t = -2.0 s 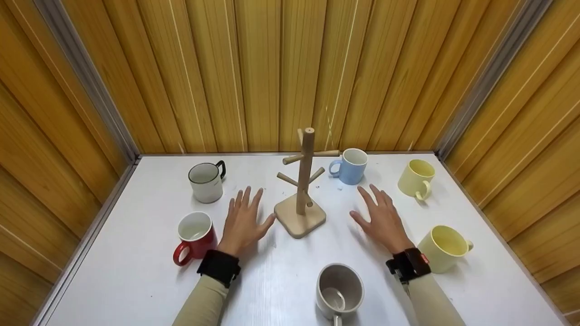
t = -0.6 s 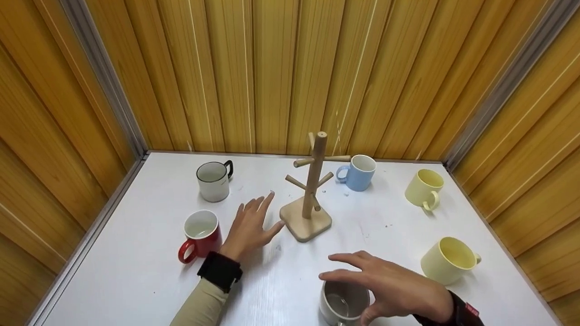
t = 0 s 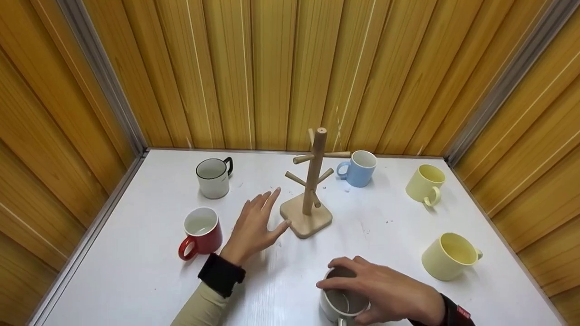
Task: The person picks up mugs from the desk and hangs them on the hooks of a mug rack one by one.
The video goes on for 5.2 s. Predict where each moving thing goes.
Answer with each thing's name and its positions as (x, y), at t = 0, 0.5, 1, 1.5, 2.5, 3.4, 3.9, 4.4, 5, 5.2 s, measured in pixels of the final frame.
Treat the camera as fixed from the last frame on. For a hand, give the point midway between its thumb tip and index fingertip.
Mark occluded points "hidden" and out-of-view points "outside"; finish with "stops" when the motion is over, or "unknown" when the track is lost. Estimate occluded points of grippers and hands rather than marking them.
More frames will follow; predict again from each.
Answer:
gray ceramic mug: (343, 300) (341, 299) (335, 289) (327, 286) (323, 256) (320, 250) (319, 249) (320, 245) (320, 239) (320, 237)
left hand: (289, 208) (291, 210) (299, 220) (311, 234) (313, 258) (315, 256) (314, 254) (313, 249) (314, 243) (314, 242)
right hand: (339, 308) (337, 311) (334, 298) (332, 290) (344, 256) (339, 249) (339, 251) (339, 244) (338, 236) (338, 233)

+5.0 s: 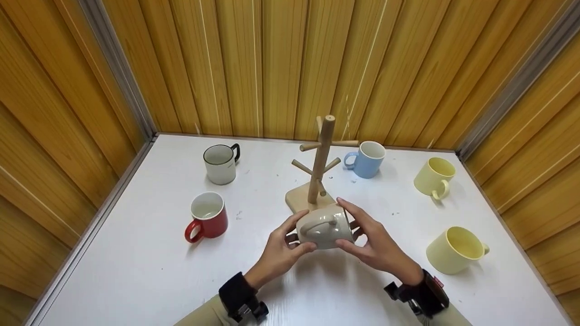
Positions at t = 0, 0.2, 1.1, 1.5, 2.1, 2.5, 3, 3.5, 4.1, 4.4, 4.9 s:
gray ceramic mug: (324, 227) (324, 226) (325, 221) (326, 218) (325, 216) (326, 215) (325, 214) (326, 213) (326, 213) stops
left hand: (318, 231) (318, 230) (320, 223) (320, 221) (319, 218) (319, 217) stops
right hand: (342, 225) (342, 222) (341, 216) (342, 211) (342, 209) (341, 207) (340, 205) (339, 204) (339, 202) stops

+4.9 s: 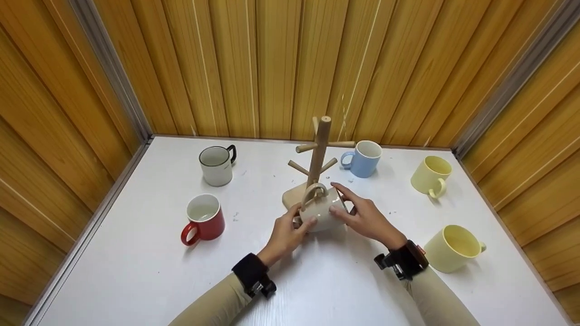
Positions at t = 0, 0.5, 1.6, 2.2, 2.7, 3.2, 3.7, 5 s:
left hand: (316, 214) (315, 211) (313, 208) (311, 207) (311, 207) (310, 206) (308, 204) (306, 173)

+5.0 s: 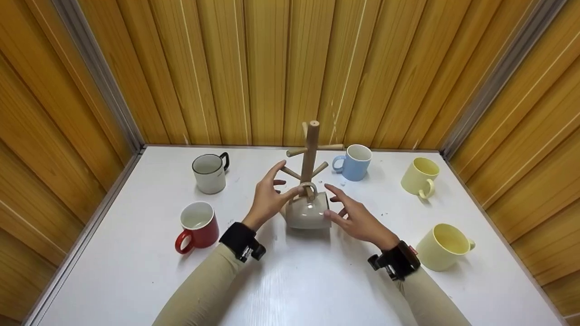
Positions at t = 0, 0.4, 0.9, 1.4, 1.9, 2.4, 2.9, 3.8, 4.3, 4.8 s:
gray ceramic mug: (307, 210) (307, 210) (307, 210) (308, 210) (317, 206) (323, 197) (321, 192) stops
left hand: (298, 177) (295, 175) (293, 174) (290, 179) (290, 195) (304, 211) (315, 215) (315, 215) (307, 216) (296, 213)
right hand: (329, 202) (322, 188) (314, 183) (317, 186) (329, 187) (333, 183) (328, 176) (328, 174) (344, 181) (383, 203)

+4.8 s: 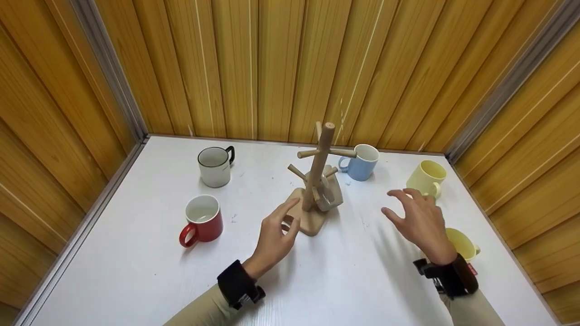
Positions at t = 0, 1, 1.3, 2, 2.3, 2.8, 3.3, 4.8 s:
pale yellow mug: (460, 245) (460, 245) (440, 251) (443, 252) (444, 251) (437, 245) (418, 231) (343, 241)
left hand: (303, 211) (302, 214) (301, 215) (300, 217) (301, 218) (303, 221) (313, 227) (324, 223)
right hand: (391, 205) (432, 238) (439, 239) (442, 239) (444, 240) (437, 237) (417, 233) (344, 260)

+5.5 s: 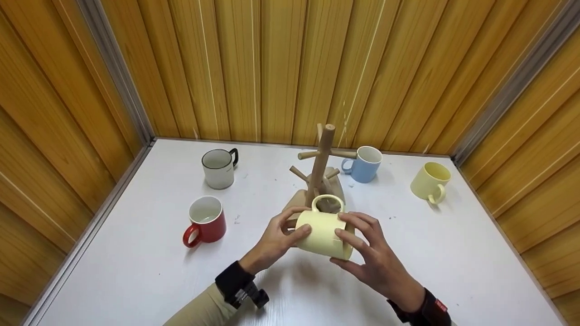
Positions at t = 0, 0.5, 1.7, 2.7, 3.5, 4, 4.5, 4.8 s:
pale yellow mug: (324, 232) (320, 226) (327, 226) (327, 222) (326, 218) (324, 215) stops
right hand: (338, 249) (345, 227) (342, 227) (339, 221) (336, 215) (334, 213) stops

